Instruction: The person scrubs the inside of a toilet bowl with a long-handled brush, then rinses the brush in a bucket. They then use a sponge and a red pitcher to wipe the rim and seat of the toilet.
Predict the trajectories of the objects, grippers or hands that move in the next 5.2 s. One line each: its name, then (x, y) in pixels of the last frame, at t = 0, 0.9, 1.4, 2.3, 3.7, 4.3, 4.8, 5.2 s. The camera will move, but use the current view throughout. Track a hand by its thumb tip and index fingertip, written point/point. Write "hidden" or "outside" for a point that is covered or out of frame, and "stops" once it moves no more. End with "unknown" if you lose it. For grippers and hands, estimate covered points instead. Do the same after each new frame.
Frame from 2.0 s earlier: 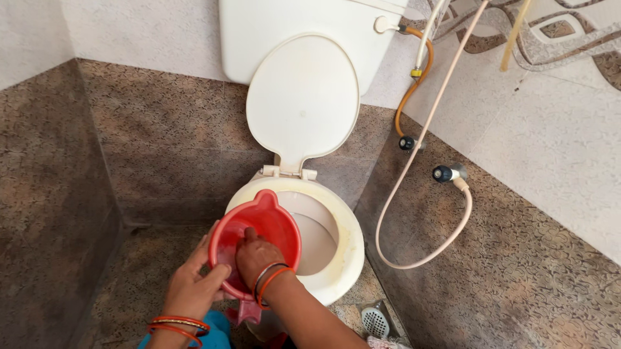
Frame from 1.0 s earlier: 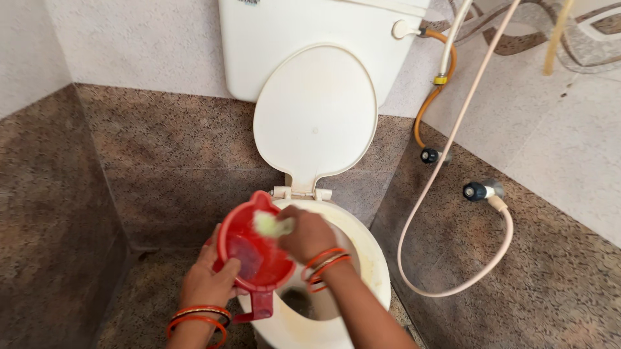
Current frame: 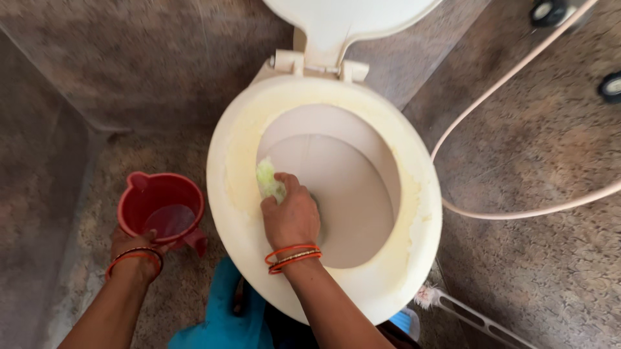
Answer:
red plastic pitcher: (162, 208) (165, 255) stops
light green sponge: (270, 181) (266, 186) (302, 187) (362, 176) (330, 153) (268, 166) (257, 179) (258, 194)
left hand: (153, 230)/(129, 218) (147, 208)/(120, 208) (264, 177)/(257, 146) (250, 183)/(221, 146) (233, 185)/(250, 163) (230, 178)/(245, 155) (229, 173)/(244, 148) (232, 169)/(245, 149)
right hand: (270, 200)/(280, 177) (269, 202)/(272, 184) (311, 204)/(314, 182) (362, 211)/(364, 182) (317, 182)/(335, 146) (255, 192)/(274, 151) (251, 193)/(260, 154) (260, 162)/(266, 158)

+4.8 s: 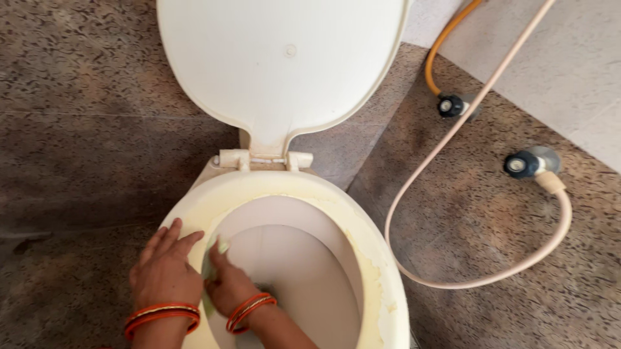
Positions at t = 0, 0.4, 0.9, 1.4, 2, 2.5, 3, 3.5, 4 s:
light green sponge: (213, 264) (215, 283) (217, 275) (232, 307) (248, 340) (237, 323) (241, 326) outside hidden
left hand: (181, 264)/(198, 232) (184, 259)/(199, 234) (189, 251)/(204, 229) (190, 245)/(203, 223) (208, 258)/(197, 223) (206, 258)/(199, 223) unknown
right hand: (207, 281)/(216, 236) (216, 247)/(223, 240) (216, 248)/(218, 237) (227, 330)/(211, 302) outside/(228, 343) (232, 339)/(211, 316) (231, 327)/(213, 312) outside outside/(329, 347)

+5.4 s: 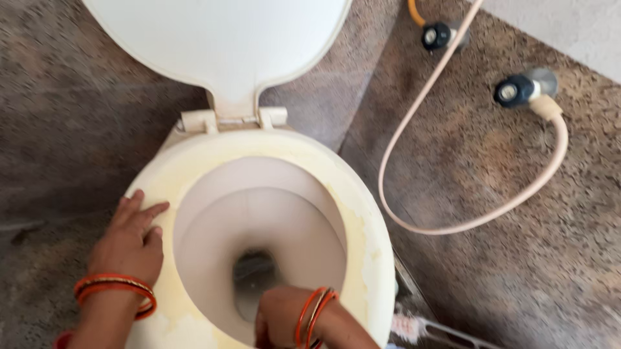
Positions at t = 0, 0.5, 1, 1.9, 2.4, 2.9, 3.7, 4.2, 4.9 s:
light green sponge: hidden (207, 281) (135, 221) (139, 206) (188, 155) (183, 156) (198, 152) (195, 153) (199, 142)
left hand: (159, 227)/(167, 204) (145, 236)/(160, 217) (102, 215)/(107, 206) (153, 239)/(120, 198) (186, 247)/(158, 204) (182, 252)/(160, 205) (181, 250)/(160, 207) (178, 249)/(160, 206) (174, 248)/(155, 203)
right hand: (280, 343)/outside (234, 279)/(215, 271) (165, 223)/(146, 209) (164, 229)/(148, 186) (214, 179)/(197, 143) (216, 187)/(193, 143) (234, 181)/(206, 139) (225, 179)/(200, 136) (214, 167)/(201, 132)

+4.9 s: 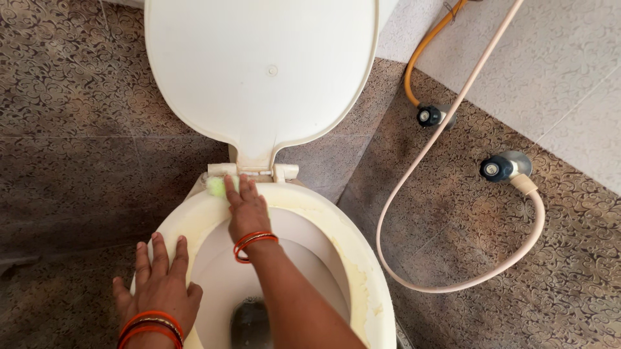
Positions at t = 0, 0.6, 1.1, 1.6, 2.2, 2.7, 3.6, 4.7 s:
light green sponge: (222, 186) (278, 193) (273, 187) (303, 202) (296, 189) (325, 235) (315, 216) outside
left hand: (193, 286)/(179, 242) (193, 289)/(179, 248) (195, 287)/(182, 245) (198, 286)/(184, 248) (199, 282)/(185, 242) (195, 285)/(179, 247) (192, 275)/(178, 237) outside
right hand: (232, 210)/(225, 177) (290, 219)/(286, 183) (277, 220)/(281, 178) (307, 235)/(310, 195) (299, 222)/(302, 182) (327, 267)/(332, 228) (327, 252)/(320, 210) outside

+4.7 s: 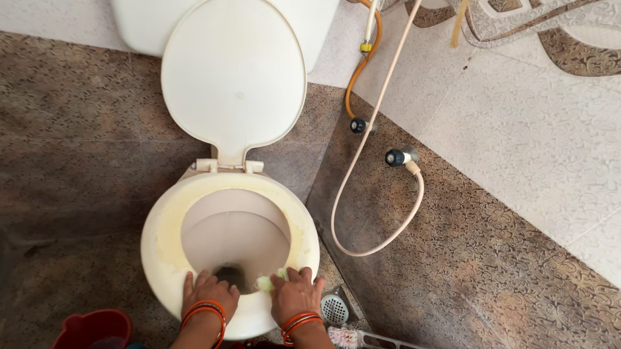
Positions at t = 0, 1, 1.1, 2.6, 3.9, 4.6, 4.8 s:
light green sponge: (272, 281) (283, 258) (274, 271) (265, 271) (284, 254) (282, 251) (274, 267)
right hand: (274, 294)/(273, 278) (282, 266)/(281, 252) (272, 280)/(270, 266) (263, 279)/(262, 265) (281, 261)/(279, 248) (282, 259)/(279, 245) (273, 275)/(271, 260)

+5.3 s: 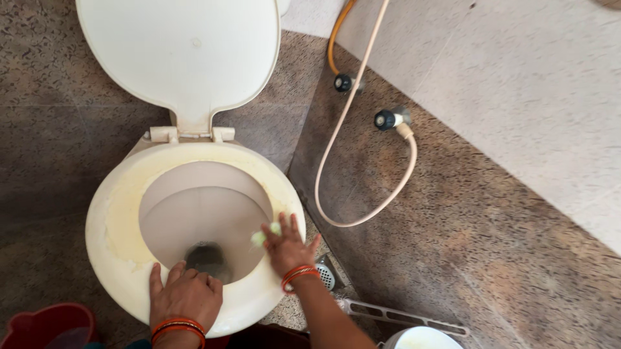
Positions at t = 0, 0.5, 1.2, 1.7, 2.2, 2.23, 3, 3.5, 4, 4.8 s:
light green sponge: (267, 234) (276, 221) (229, 271) (193, 264) (236, 275) (239, 274) (185, 250) (229, 263) (185, 241) (188, 248)
left hand: (210, 277)/(203, 287) (213, 277)/(206, 288) (159, 284)/(154, 253) (175, 303)/(169, 265) (176, 305)/(165, 269) (176, 305)/(165, 268) (177, 302)/(168, 261) (175, 300)/(163, 261) (171, 301)/(151, 252) (171, 301)/(148, 253)
right hand: (265, 242)/(263, 226) (275, 228)/(272, 214) (224, 286)/(230, 258) (164, 282)/(199, 249) (222, 289)/(240, 256) (224, 288)/(242, 257) (160, 263)/(190, 235) (212, 273)/(235, 249) (149, 250)/(184, 226) (164, 254)/(196, 233)

